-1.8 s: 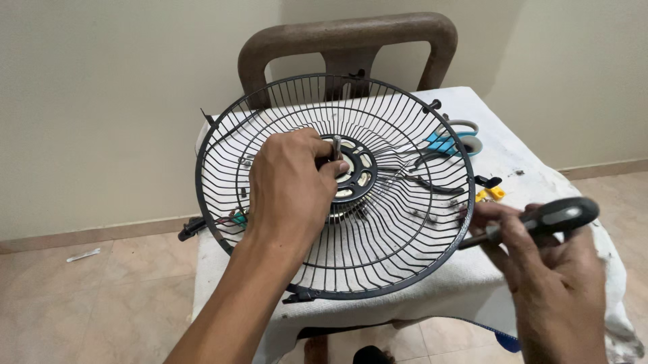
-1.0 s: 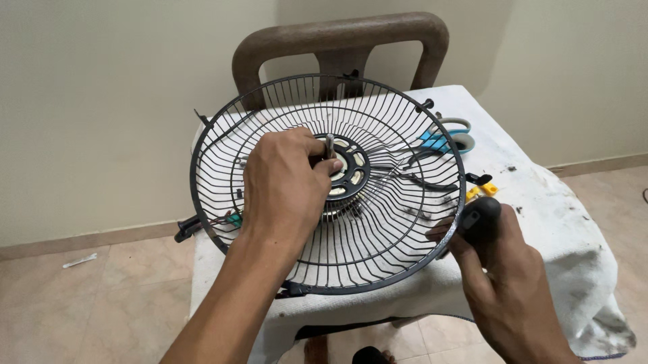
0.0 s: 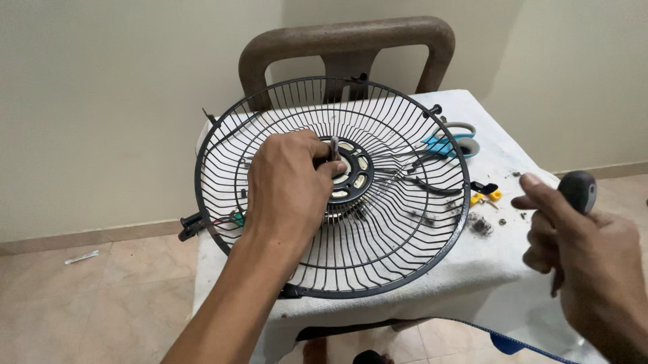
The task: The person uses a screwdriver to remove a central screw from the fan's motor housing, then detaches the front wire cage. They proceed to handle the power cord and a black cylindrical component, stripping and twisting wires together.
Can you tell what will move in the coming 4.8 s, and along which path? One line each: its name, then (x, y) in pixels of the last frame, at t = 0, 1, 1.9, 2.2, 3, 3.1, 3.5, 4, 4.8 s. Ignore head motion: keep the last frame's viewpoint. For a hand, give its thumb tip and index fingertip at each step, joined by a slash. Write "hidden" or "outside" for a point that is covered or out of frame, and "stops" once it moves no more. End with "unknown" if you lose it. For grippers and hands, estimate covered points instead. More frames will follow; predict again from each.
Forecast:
black and gray screwdriver: (571, 215) (514, 212) (564, 185) (535, 194) (423, 114) (400, 123) (371, 141) (374, 140) (437, 51)
small metal screw: (502, 221) (502, 221) (502, 221) (503, 222) (425, 203) (412, 200) (346, 183) (345, 183) hidden
left hand: (342, 162)/(333, 164) (338, 163)/(331, 166) (341, 163)/(332, 163) (340, 164)/(332, 164) (341, 165)/(333, 163) (339, 165)/(332, 166) (331, 165)/(332, 161) (334, 165)/(328, 160) (337, 167)/(324, 153)
right hand: (525, 181)/(517, 204) (474, 204)/(494, 239) (532, 215)/(564, 218) (508, 224)/(549, 227) (382, 155)/(414, 164) (370, 167)/(410, 171) (353, 179)/(390, 184) (353, 178)/(390, 184) (434, 43)/(416, 54)

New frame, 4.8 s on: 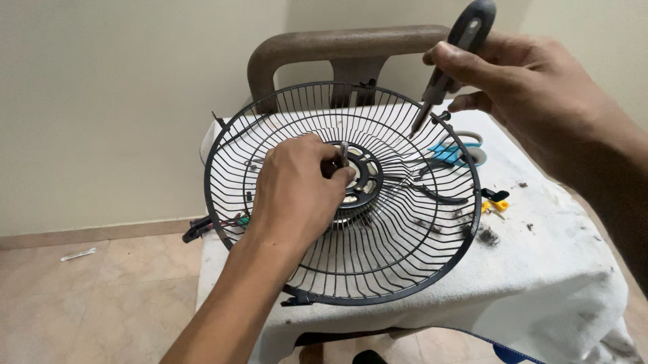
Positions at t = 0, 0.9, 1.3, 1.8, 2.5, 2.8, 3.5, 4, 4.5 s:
black and gray screwdriver: (452, 63) (408, 125) (401, 126) (397, 128) (392, 127) (388, 127) (381, 130) (376, 123) (374, 125)
left hand: (348, 171)/(335, 157) (352, 194)/(362, 178) (352, 192)/(357, 173) (356, 193)/(357, 171) (359, 191)/(359, 174) (362, 193)/(358, 180) (375, 192)/(357, 169) (365, 193)/(350, 178) (360, 187)/(352, 170)
right hand: (451, 55)/(430, 65) (405, 125)/(408, 131) (396, 129)/(395, 122) (391, 137)/(391, 122) (394, 140)/(388, 113) (390, 140)/(391, 123) (359, 132)/(392, 117) (378, 101)/(367, 68) (388, 125)/(350, 84)

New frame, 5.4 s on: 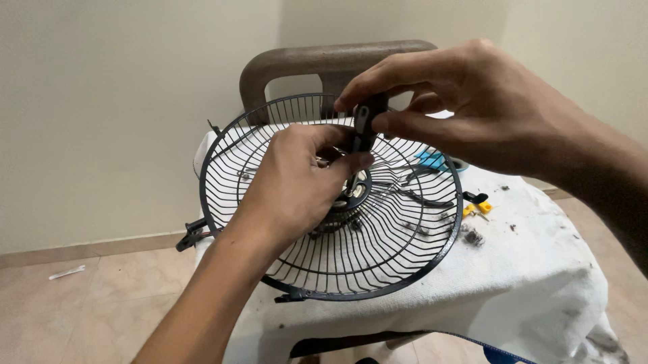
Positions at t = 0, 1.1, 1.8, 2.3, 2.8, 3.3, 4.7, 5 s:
left hand: (367, 159)/(364, 153) (364, 160)/(367, 140) (370, 162)/(366, 123) (328, 156)/(328, 98) (336, 174)/(334, 136) (337, 180)/(346, 170) (343, 182)/(345, 171) (336, 189)/(341, 170)
right hand: (379, 133)/(351, 101) (365, 125)/(352, 87) (360, 133)/(363, 97) (377, 138)/(373, 98) (367, 131)/(353, 99) (365, 148)/(355, 123) (376, 136)/(336, 99) (370, 148)/(335, 120)

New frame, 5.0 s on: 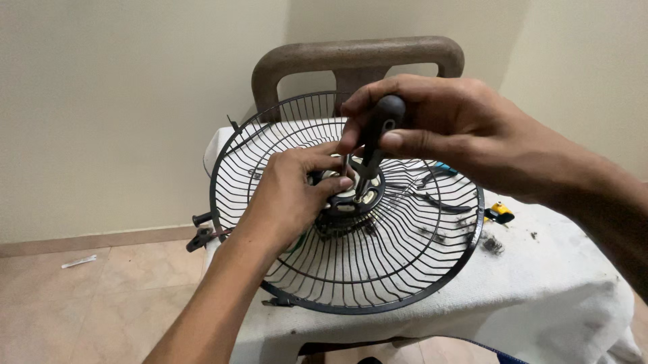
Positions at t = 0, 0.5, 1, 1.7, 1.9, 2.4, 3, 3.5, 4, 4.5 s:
left hand: (346, 186)/(352, 167) (350, 182)/(359, 161) (347, 181)/(350, 164) (343, 179)/(347, 168) (346, 177)/(349, 161) (348, 180)/(348, 178) (350, 180)/(349, 166) (352, 177)/(354, 163) (349, 186)/(345, 182) (352, 176)/(350, 163)
right hand: (385, 146)/(349, 116) (372, 148)/(355, 112) (394, 135)/(361, 74) (378, 140)/(352, 107) (377, 137)/(360, 100) (386, 137)/(347, 85) (390, 143)/(354, 90) (391, 143)/(385, 87) (388, 132)/(354, 96) (376, 135)/(361, 99)

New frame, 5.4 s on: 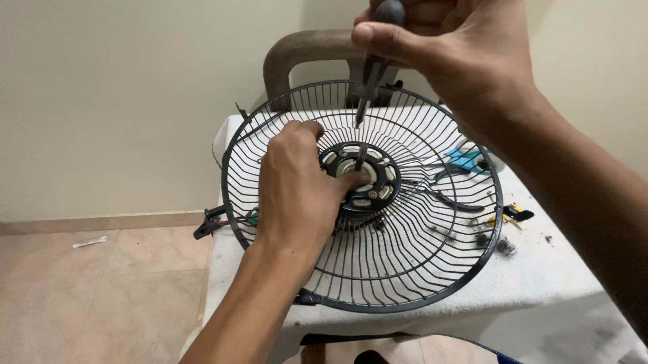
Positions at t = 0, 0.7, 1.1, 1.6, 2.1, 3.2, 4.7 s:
black and gray screwdriver: (376, 63) (355, 92) (349, 90) (341, 97) (347, 94) (338, 92) (359, 91)
left hand: (366, 175)/(321, 135) (366, 177)/(341, 163) (366, 179)/(342, 158) (358, 178)/(349, 170) (368, 193)/(366, 172) (356, 167)/(364, 173) (351, 180)/(361, 168)
right hand: (368, 34)/(379, 14) (352, 63)/(351, 35) (349, 55)/(331, 30) (348, 77)/(317, 64) (354, 73)/(325, 62) (330, 60)/(297, 65) (363, 80)/(332, 44)

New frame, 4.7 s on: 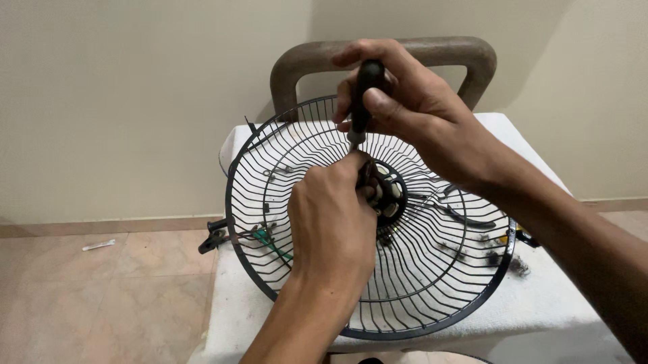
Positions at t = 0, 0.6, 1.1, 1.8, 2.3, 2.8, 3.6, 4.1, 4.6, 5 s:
black wire fan cage with motor: (371, 212) (374, 207) (356, 188) (363, 193) (366, 200) (366, 198) (364, 196) (359, 197) (349, 190) (351, 177)
black and gray screwdriver: (362, 107) (367, 107) (346, 122) (354, 118) (360, 121) (360, 128) (526, 193) hidden hidden hidden
small metal screw: (373, 199) (373, 199) (373, 199) (373, 199) (373, 199) (373, 199) (373, 199) (373, 199) (362, 191) (362, 190)
left hand: (353, 193)/(364, 181) (243, 162)/(179, 145) (247, 190)/(246, 192) (261, 171)/(264, 192) (271, 189)/(274, 201) (274, 198)/(278, 210) (258, 165)/(279, 190) (215, 164)/(269, 185) (203, 142)/(257, 174) (209, 117)/(261, 153)
right hand: (368, 97)/(337, 60) (374, 89)/(350, 62) (352, 124)/(341, 124) (359, 132)/(352, 120) (354, 132)/(352, 131) (355, 130)/(372, 126) (518, 199)/(529, 208) (497, 153)/(470, 177) (460, 167)/(441, 179) (457, 167)/(442, 172)

